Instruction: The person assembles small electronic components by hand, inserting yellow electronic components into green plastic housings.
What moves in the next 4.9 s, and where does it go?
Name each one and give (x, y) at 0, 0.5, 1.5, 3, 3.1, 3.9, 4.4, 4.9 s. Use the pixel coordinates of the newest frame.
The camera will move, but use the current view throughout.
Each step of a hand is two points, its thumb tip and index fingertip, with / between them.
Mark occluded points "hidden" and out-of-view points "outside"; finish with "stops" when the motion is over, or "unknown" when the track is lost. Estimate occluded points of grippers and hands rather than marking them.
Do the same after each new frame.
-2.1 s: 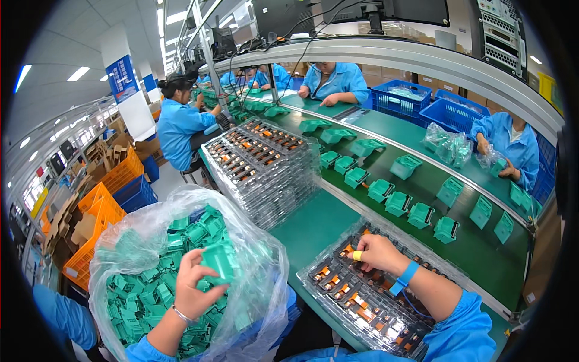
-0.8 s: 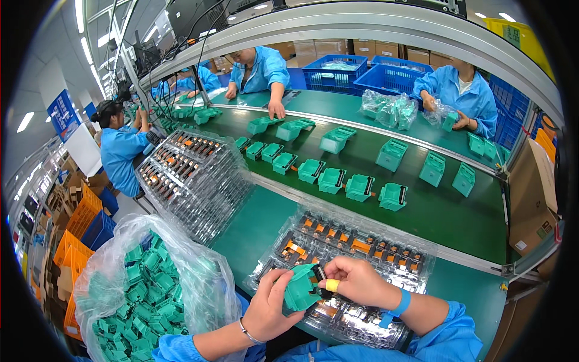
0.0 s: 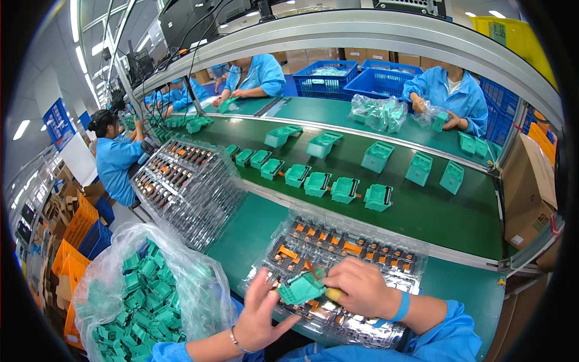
green plastic housing: (301, 288) (386, 206) (368, 199) stops
green plastic housing: hidden hidden hidden (231, 316) (230, 309) (258, 286) (292, 279) (301, 285)
black component with orange ribbon: (318, 274) (400, 202) (379, 197) stops
black component with orange ribbon: hidden hidden hidden (279, 296) (279, 292) (311, 269) (312, 271) (321, 278)
left hand: (292, 316)/(278, 285) (177, 299)/(158, 277) (164, 237)/(151, 227) (217, 313)/(233, 298) (215, 304)/(232, 295) (249, 294)/(246, 277) (292, 294)/(277, 267) (301, 297)/(290, 271)
right hand: (326, 291)/(330, 283) (404, 210)/(407, 207) (402, 247)/(402, 238) (283, 305)/(285, 295) (279, 301)/(285, 294) (320, 284)/(321, 272) (323, 283)/(329, 275) (326, 287)/(330, 281)

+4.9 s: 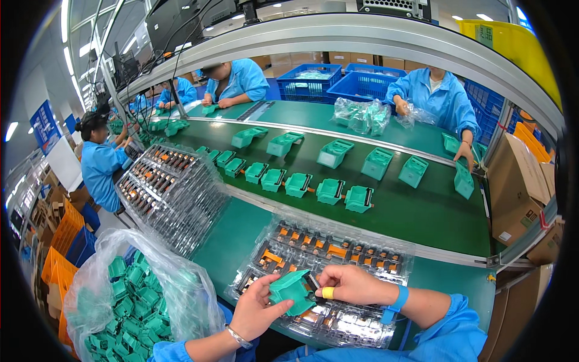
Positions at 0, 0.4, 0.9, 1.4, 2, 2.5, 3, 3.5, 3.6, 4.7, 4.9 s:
green plastic housing: (292, 292) (306, 294) (378, 205) (364, 208) stops
green plastic housing: hidden hidden hidden hidden hidden (116, 279) (200, 324) (281, 292) (283, 291) (297, 302) (300, 303)
black component with orange ribbon: (312, 284) (323, 289) (392, 204) (376, 206) stops
black component with orange ribbon: hidden hidden hidden hidden hidden (253, 260) (278, 250) (314, 272) (306, 278) (309, 292) (312, 292)
left hand: (292, 304)/(280, 278) (305, 309)/(294, 281) (249, 323)/(248, 302) (123, 285)/(119, 277) (114, 265)/(113, 259) (107, 286)/(104, 278) (182, 331)/(195, 320) (278, 307)/(268, 301) (286, 307)/(272, 300) (300, 319)/(284, 308) (303, 320)/(286, 309)
right hand: (318, 293)/(322, 286) (322, 299)/(325, 291) (394, 209)/(398, 206) (399, 202)/(400, 201) (325, 289)/(323, 283) (252, 269)/(255, 253) (283, 251)/(288, 249) (320, 281)/(320, 267) (314, 286)/(316, 274) (310, 300)/(314, 291) (312, 303)/(320, 294)

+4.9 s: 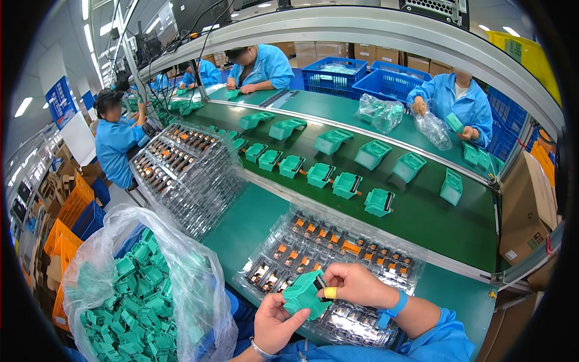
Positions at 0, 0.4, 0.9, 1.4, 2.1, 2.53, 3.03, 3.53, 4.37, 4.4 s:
green plastic housing: (307, 295) (349, 275) (402, 215) (374, 213) stops
green plastic housing: hidden hidden hidden hidden (117, 307) (230, 307) (251, 296) (286, 292) (294, 296) (295, 297)
black component with orange ribbon: (321, 285) (358, 266) (413, 214) (384, 212) stops
black component with orange ribbon: hidden hidden hidden hidden hidden (266, 289) (273, 275) (293, 279) (303, 286) (305, 286)
left hand: (308, 313)/(292, 300) (299, 313)/(287, 294) (250, 338)/(245, 329) (122, 325)/(118, 314) (122, 310)/(118, 299) (222, 320)/(219, 302) (246, 313)/(228, 292) (286, 311)/(262, 285) (293, 315)/(275, 284) (295, 315)/(276, 285)
right hand: (318, 297)/(328, 288) (364, 280)/(363, 275) (421, 207)/(426, 208) (416, 191)/(417, 188) (331, 295)/(328, 287) (278, 304)/(277, 286) (283, 287)/(295, 284) (307, 289)/(309, 277) (304, 291)/(313, 284) (306, 294)/(315, 286)

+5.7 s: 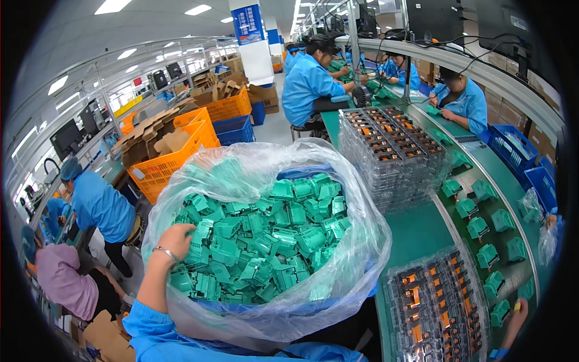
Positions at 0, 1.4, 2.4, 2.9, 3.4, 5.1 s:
green plastic housing: hidden (381, 292) (424, 297) (424, 303) (424, 311) hidden
black component with orange ribbon: hidden (416, 281) (486, 290) (462, 299) (450, 307) hidden
left hand: (188, 238)/(191, 228) (373, 305)/(379, 268) (412, 315)/(416, 303) (414, 321)/(415, 306) (410, 325)/(413, 309) (180, 257)/(176, 246)
right hand: (516, 298)/(515, 298) (409, 289)/(413, 289) (475, 299)/(477, 292) (450, 312)/(456, 306) (440, 315)/(442, 310) unknown

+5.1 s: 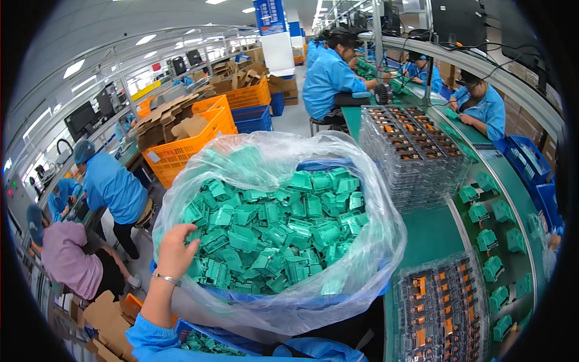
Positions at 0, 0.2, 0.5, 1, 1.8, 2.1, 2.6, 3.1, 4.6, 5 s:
green plastic housing: hidden hidden (248, 234) (305, 268) (379, 303) (409, 301) (440, 302) (438, 309) (496, 345) (503, 334)
black component with orange ribbon: hidden hidden hidden hidden (439, 277) (455, 303) (473, 307) (464, 311) hidden hidden
left hand: (194, 241)/(191, 229) (236, 247)/(244, 230) (239, 247)/(242, 231) (285, 251)/(321, 241) (376, 270)/(395, 282) (409, 273)/(423, 287) (434, 301)/(438, 294) (432, 318)/(431, 298) (392, 312)/(401, 300) (224, 251)/(220, 229)

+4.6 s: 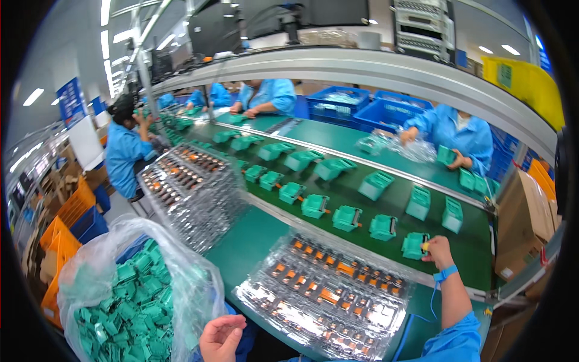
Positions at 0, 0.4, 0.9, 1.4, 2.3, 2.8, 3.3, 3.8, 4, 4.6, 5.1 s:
green plastic housing: (415, 245) (401, 245) (401, 245) (401, 245) (401, 245) (401, 245) (401, 245) hidden hidden hidden hidden
green plastic housing: hidden hidden hidden hidden (97, 327) (131, 264) (217, 288) (335, 313) (462, 345) (430, 360) outside
black component with orange ribbon: (425, 244) (420, 244) (412, 245) (412, 245) (412, 245) (412, 245) (412, 245) hidden hidden hidden hidden
clear plastic tray: (326, 295) (326, 295) (326, 295) (326, 295) (326, 295) (322, 294) (342, 289) (458, 327) hidden outside outside
left hand: (237, 331)/(234, 319) (125, 361)/(107, 347) outside/(103, 358) (121, 355)/(110, 342) (84, 329)/(83, 321) (116, 260)/(127, 254) (192, 283)/(208, 269) (317, 307)/(338, 284) (471, 334)/(479, 321) (431, 351)/(436, 348) (428, 356)/(432, 350)
right hand: (422, 246)/(428, 246) (402, 247)/(403, 242) (285, 321)/(285, 310) (288, 311)/(287, 305) (343, 285)/(342, 271) (375, 323)/(402, 302) (387, 314)/(417, 295) unknown

